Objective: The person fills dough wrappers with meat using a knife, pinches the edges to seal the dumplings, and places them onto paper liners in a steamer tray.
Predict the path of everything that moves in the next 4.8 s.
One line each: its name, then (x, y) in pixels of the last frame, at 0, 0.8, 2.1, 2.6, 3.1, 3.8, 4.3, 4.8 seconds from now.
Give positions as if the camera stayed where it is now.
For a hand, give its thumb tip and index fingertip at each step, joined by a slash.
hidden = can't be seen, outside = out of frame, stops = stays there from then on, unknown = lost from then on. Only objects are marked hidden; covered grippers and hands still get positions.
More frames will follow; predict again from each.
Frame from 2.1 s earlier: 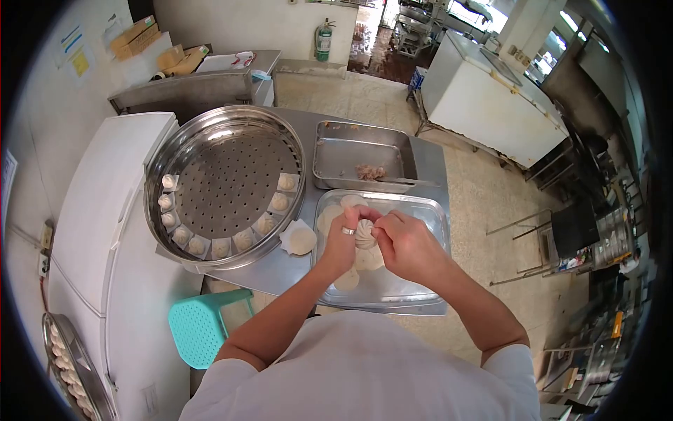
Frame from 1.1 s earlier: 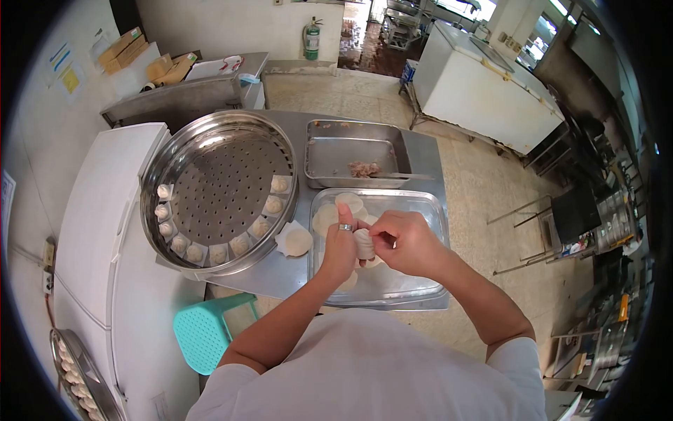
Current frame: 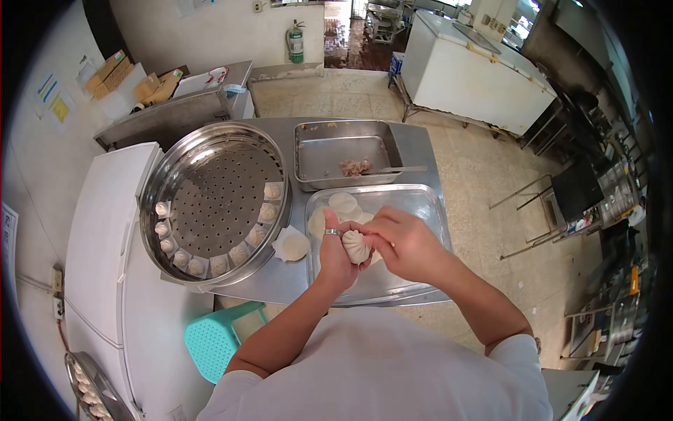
pleated dumpling: (355, 246) (364, 251) (433, 245) (398, 231) (359, 222) (394, 243) (419, 251) (419, 270)
square white paper liner: hidden hidden (327, 263) (327, 263) (327, 263) (333, 256) (349, 249) (393, 272)
left hand: (322, 207)/(363, 233) (345, 223)/(366, 238) (385, 231)/(426, 241) (375, 229)/(397, 241) (308, 223)/(309, 223) (324, 263)/(324, 254) (349, 255)/(342, 249) (391, 283)/(388, 278)
right hand: (373, 238)/(370, 233) (369, 246)/(371, 244) (431, 247)/(423, 233) (404, 220)/(388, 218) (360, 213)/(351, 215) (390, 245)/(386, 238) (418, 254)/(413, 245) (414, 276)/(417, 264)

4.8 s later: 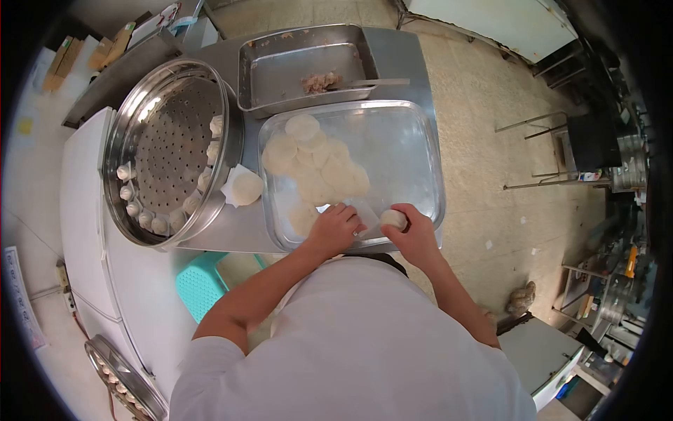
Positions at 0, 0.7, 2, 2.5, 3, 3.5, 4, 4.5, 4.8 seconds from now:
pleated dumpling: (393, 220) (360, 219) (329, 216) (213, 185) (184, 109) (209, 103) stops
square white paper liner: (364, 216) (351, 217) (325, 219) (208, 192) (183, 115) (205, 108) (209, 109) (215, 105) (215, 105)
left hand: (361, 230)/(357, 223) (347, 244)/(347, 226) (287, 205)/(319, 209) (180, 185)/(214, 179) (160, 101)/(185, 106) (177, 97)/(196, 105) (177, 99)/(196, 104) (150, 125)/(162, 120) (255, 199)/(264, 198)
right hand: (386, 228)/(392, 211) (363, 233)/(362, 212) (331, 230)/(329, 204) (210, 199)/(199, 178) (185, 107)/(175, 105) (206, 104)/(207, 99) (208, 105)/(211, 100) (263, 88)/(276, 91) (332, 169)/(325, 154)

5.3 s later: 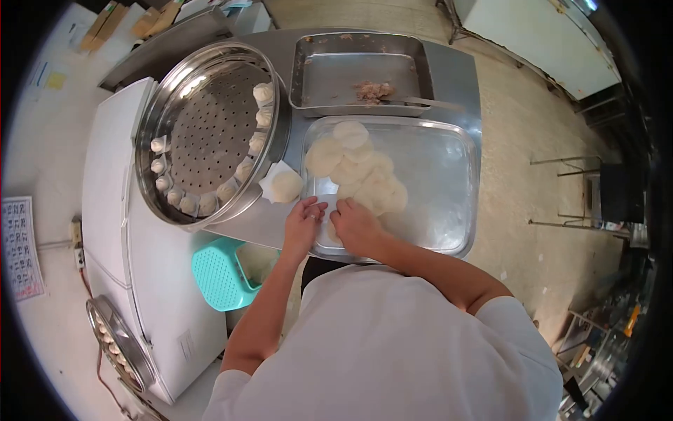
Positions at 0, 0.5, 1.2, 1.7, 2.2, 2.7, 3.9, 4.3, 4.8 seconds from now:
round dough wrapper: (336, 229) (360, 232) (332, 193) (326, 193) stops
round dough wrapper: (323, 157) (323, 157) (323, 157) (321, 158) (338, 171) (348, 219) (326, 187) (333, 182) (323, 162)
metal knife: (431, 102) (431, 102) (431, 102) (431, 102) (431, 102) (431, 102) (417, 103) (412, 95) (388, 111)
scoop of minced meat: hidden hidden hidden hidden hidden hidden (352, 102) (352, 102) (338, 102)
left hand: (316, 207)/(317, 199) (326, 228)/(315, 206) (299, 217)/(295, 195) (300, 219)/(297, 202) (304, 204)/(311, 194) (343, 206)/(350, 208) (325, 182)/(332, 178) (331, 172)/(339, 172) (321, 149)/(333, 147)
right hand: (340, 234)/(336, 220) (362, 233)/(364, 226) (334, 185)/(338, 176) (326, 154)/(327, 141) (339, 185)/(341, 171) (351, 215)/(356, 208) (440, 108)/(432, 99) (428, 91)/(426, 92) (404, 103)/(399, 104)

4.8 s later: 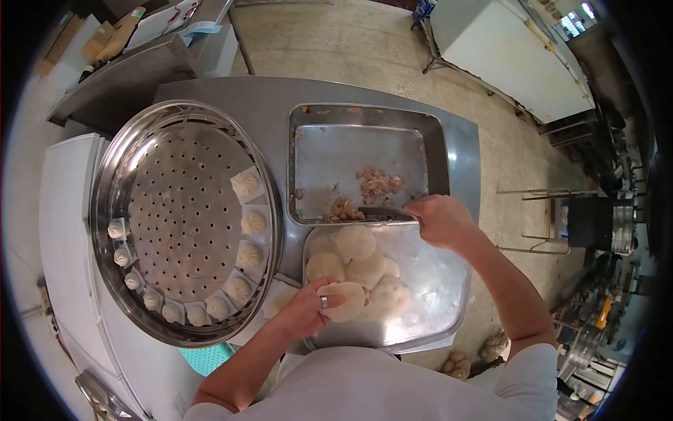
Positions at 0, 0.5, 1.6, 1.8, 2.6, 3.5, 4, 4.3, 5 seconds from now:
round dough wrapper: (342, 300) (333, 302) (310, 286) (322, 258) (339, 268) (305, 282) (310, 283) (308, 277) (326, 228)
metal knife: (397, 213) (368, 212) (362, 218) (368, 248) (383, 275) (358, 196) (349, 206) (352, 210) (384, 246)
scoop of minced meat: (346, 210) (322, 213) (314, 210) (327, 218) (330, 253) (304, 272) (309, 282) (306, 274) (320, 213)
left hand: (343, 293)/(351, 282) (330, 288)/(347, 282) (290, 269)/(316, 261) (293, 239)/(322, 226) (310, 239)/(335, 233) (302, 271)/(305, 256) (310, 283)/(313, 263) (305, 277)/(313, 257) (304, 212)/(324, 200)
right hand: (426, 222)/(418, 218) (401, 215)/(393, 214) (389, 228)/(376, 221) (390, 269)/(379, 255) (416, 298)/(407, 285) (388, 212)/(376, 201) (386, 212)/(368, 204) (379, 211)/(366, 204) (415, 282)/(409, 261)

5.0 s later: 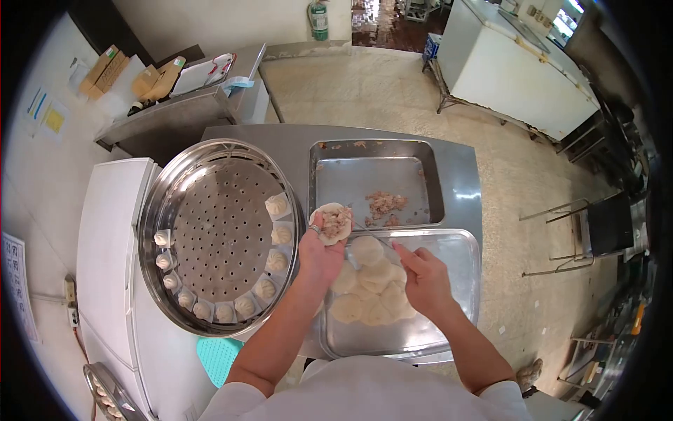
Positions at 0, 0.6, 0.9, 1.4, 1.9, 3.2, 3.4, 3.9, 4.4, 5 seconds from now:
round dough wrapper: (331, 223) (350, 218) (354, 233) (364, 280) (386, 326) (355, 374) (374, 375) (420, 372) (405, 365) (403, 371)
metal knife: (376, 238) (419, 226) (419, 219) (440, 221) stops
scoop of minced meat: (332, 223) (350, 218) (354, 233) (364, 280) (383, 325) (355, 374) (372, 374) (420, 371) (405, 364) (403, 371)
left hand: (316, 215)/(332, 208) (341, 211)/(349, 203) (347, 226)/(355, 215) (365, 279)/(368, 265) (394, 330)/(388, 313) (358, 376)/(362, 364) (377, 373)/(383, 360) (428, 383)/(430, 364) (403, 356)/(408, 352) (410, 368)/(414, 355)
right hand: (405, 268)/(395, 246) (440, 247)/(436, 233) (431, 239)/(429, 233) (417, 279)/(417, 272) (405, 335)/(396, 337) (372, 381)/(374, 376) (394, 384)/(397, 382) (440, 369)/(441, 367) (423, 375)/(425, 375) (423, 376)/(424, 373)

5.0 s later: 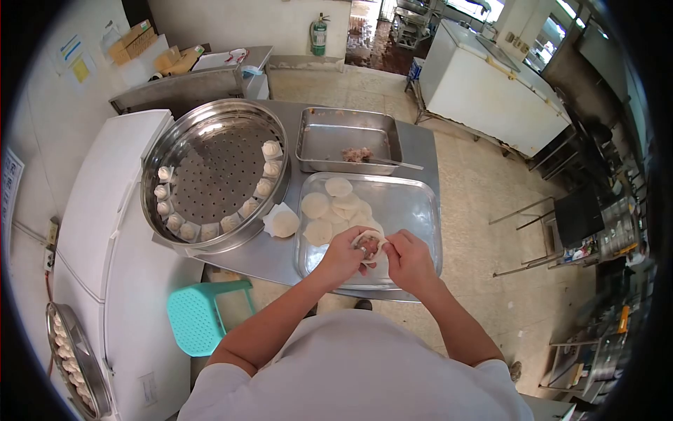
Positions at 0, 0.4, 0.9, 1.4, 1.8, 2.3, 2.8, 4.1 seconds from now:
round dough wrapper: (369, 245) (369, 245) (364, 245) (359, 242) (360, 240) (362, 247) (364, 251) (349, 240)
left hand: (375, 243)/(377, 236) (371, 247)/(377, 244) (369, 247)/(376, 239) (361, 237)/(368, 229) (358, 237)/(365, 234) (363, 247)/(372, 235) (367, 251)/(376, 242) (332, 213)/(354, 227)
right hand: (388, 246)/(388, 241) (384, 246)/(383, 240) (381, 243)/(384, 241) (378, 244)/(381, 241) (376, 245)/(379, 243) (380, 247)/(382, 244) (381, 252)/(380, 246) (357, 244)/(359, 239)

